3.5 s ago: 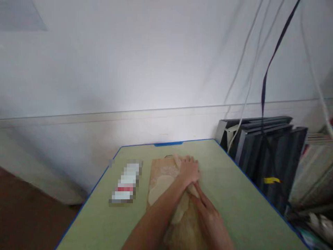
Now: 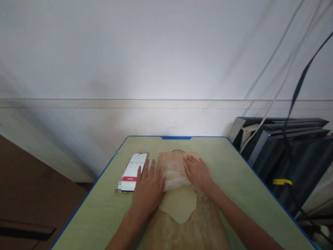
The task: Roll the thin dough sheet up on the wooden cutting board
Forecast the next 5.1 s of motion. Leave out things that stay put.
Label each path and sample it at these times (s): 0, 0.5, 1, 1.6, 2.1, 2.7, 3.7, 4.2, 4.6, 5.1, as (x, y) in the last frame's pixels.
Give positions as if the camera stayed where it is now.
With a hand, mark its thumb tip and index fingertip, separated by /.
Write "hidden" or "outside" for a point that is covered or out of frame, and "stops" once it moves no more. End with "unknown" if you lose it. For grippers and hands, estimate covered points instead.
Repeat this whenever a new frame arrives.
pale wooden rolling pin: (176, 183) (177, 192) (173, 182) (174, 185) (176, 190) (173, 183) (176, 196) (185, 197) (178, 190) (174, 179)
thin dough sheet: (178, 197) (178, 197) (178, 197) (178, 197) (178, 197) (178, 197) (175, 191) (186, 208) (184, 202) (184, 202)
left hand: (162, 178)/(162, 167) (168, 197)/(165, 180) (163, 181)/(158, 169) (164, 187)/(160, 174) (167, 201)/(164, 184) (163, 185)/(161, 176) (164, 179)/(167, 173) (180, 182)/(182, 175) (164, 193)/(165, 183) (164, 170)/(164, 165)
right hand: (186, 166)/(183, 158) (191, 177)/(185, 168) (180, 162)/(178, 159) (181, 164)/(179, 160) (187, 172)/(183, 165) (180, 165)/(178, 159) (191, 196)/(191, 191) (201, 202)/(199, 193) (187, 191)/(185, 183) (176, 163)/(176, 153)

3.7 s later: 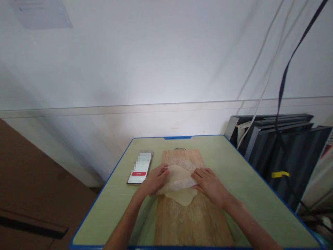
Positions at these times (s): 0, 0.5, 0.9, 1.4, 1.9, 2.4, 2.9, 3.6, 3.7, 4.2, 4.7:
pale wooden rolling pin: (179, 185) (187, 186) (181, 181) (177, 172) (178, 178) (176, 169) (175, 168) (176, 166) (178, 169) (177, 167) (179, 174)
thin dough sheet: (178, 181) (188, 193) (187, 187) stops
left hand: (168, 171)/(171, 167) (182, 172)/(184, 168) (169, 183)/(169, 175) (168, 164)/(168, 161) (169, 179)/(167, 170) (169, 162)/(166, 160) (172, 170)/(168, 163) (167, 165)/(170, 161) (169, 168)/(170, 162) (171, 164)/(168, 161) (175, 181)/(168, 167)
right hand: (192, 185)/(192, 181) (201, 189)/(199, 182) (189, 181)/(187, 175) (178, 159)/(177, 150) (186, 169)/(184, 160) (177, 155)/(178, 148) (182, 156)/(181, 150) (179, 154)/(181, 147) (182, 158)/(182, 154) (180, 155)/(181, 145) (187, 162)/(185, 153)

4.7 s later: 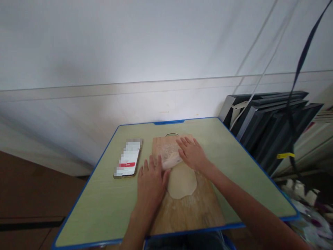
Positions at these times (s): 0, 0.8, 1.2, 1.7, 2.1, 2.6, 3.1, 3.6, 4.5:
pale wooden rolling pin: (171, 162) (168, 161) (169, 162) (168, 159) (170, 162) (167, 160) (165, 159) (166, 164) (167, 165)
left hand: (166, 170)/(159, 156) (164, 169)/(159, 158) (164, 170)/(158, 156) (163, 171)/(159, 159) (166, 173)/(162, 159) (164, 172)/(159, 160) (161, 168)/(156, 161) (160, 175)/(156, 167) (162, 172)/(155, 159)
right hand: (179, 149)/(176, 140) (171, 145)/(170, 142) (175, 147)/(173, 142) (167, 142)/(166, 139) (173, 147)/(171, 145) (169, 148)/(167, 144) (163, 143)/(164, 137) (173, 152)/(171, 148) (173, 153)/(171, 147)

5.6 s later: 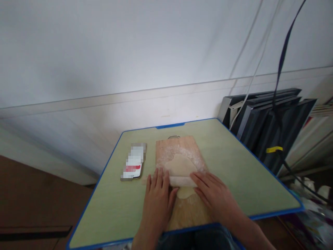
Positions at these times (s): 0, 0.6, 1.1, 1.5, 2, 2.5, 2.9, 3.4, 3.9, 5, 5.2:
pale wooden rolling pin: (182, 182) (184, 171) (187, 163) (187, 170) (189, 164) (191, 161) (190, 157) (190, 156) (191, 157) (185, 156) (184, 168)
left hand: (174, 187)/(168, 171) (176, 151)/(175, 145) (187, 141)/(185, 139) (178, 152)/(179, 151) (188, 143)/(185, 140) (182, 143)/(181, 134) (172, 159)/(173, 156) (177, 157)/(175, 155) (177, 163)/(173, 163) (170, 159)/(170, 159) (169, 161)/(169, 161)
right hand: (198, 187)/(190, 177) (194, 181)/(191, 169) (196, 174)/(192, 165) (197, 179)/(193, 168) (197, 173)/(193, 163) (200, 176)/(193, 165) (201, 175)/(195, 164) (201, 174)/(195, 166) (202, 176)/(194, 166) (202, 179)/(195, 170) (201, 184)/(190, 174)

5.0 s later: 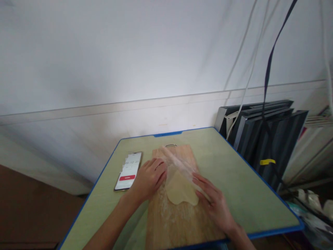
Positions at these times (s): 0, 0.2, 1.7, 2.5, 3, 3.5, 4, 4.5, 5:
pale wooden rolling pin: (181, 167) (179, 179) (180, 182) (179, 182) (178, 178) (178, 197) (177, 183) (178, 188) (180, 198)
left hand: (165, 170)/(165, 169) (165, 172)/(165, 171) (164, 183)/(165, 172) (165, 184)/(164, 173) (166, 184)/(166, 173) (164, 206)/(162, 192) (161, 183)/(161, 174) (165, 193)/(164, 178) (165, 203)/(163, 187)
right hand: (198, 191)/(190, 181) (196, 197)/(186, 186) (187, 165)/(183, 158) (186, 165)/(182, 156) (187, 163)/(183, 155) (196, 186)/(191, 173) (186, 164)/(183, 157) (192, 172)/(189, 167) (199, 195)/(194, 180)

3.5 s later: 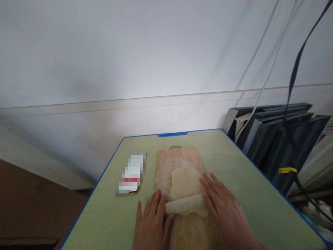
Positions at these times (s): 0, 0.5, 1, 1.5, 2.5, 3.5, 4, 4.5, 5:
pale wooden rolling pin: (184, 204) (183, 188) (185, 194) (186, 206) (188, 210) (189, 200) (188, 210) (188, 199) (183, 190)
left hand: (169, 213)/(167, 197) (166, 188)/(166, 177) (170, 198)/(169, 182) (170, 210)/(168, 191) (167, 207)/(169, 188) (171, 189)/(172, 180) (168, 204)/(170, 187) (168, 196)/(170, 184) (170, 197)/(169, 184)
right hand: (205, 193)/(199, 179) (193, 168)/(189, 160) (200, 178)/(196, 171) (208, 204)/(202, 186) (207, 210)/(201, 192) (204, 193)/(199, 180) (207, 210)/(202, 195) (202, 185)/(195, 176) (190, 161)/(187, 160)

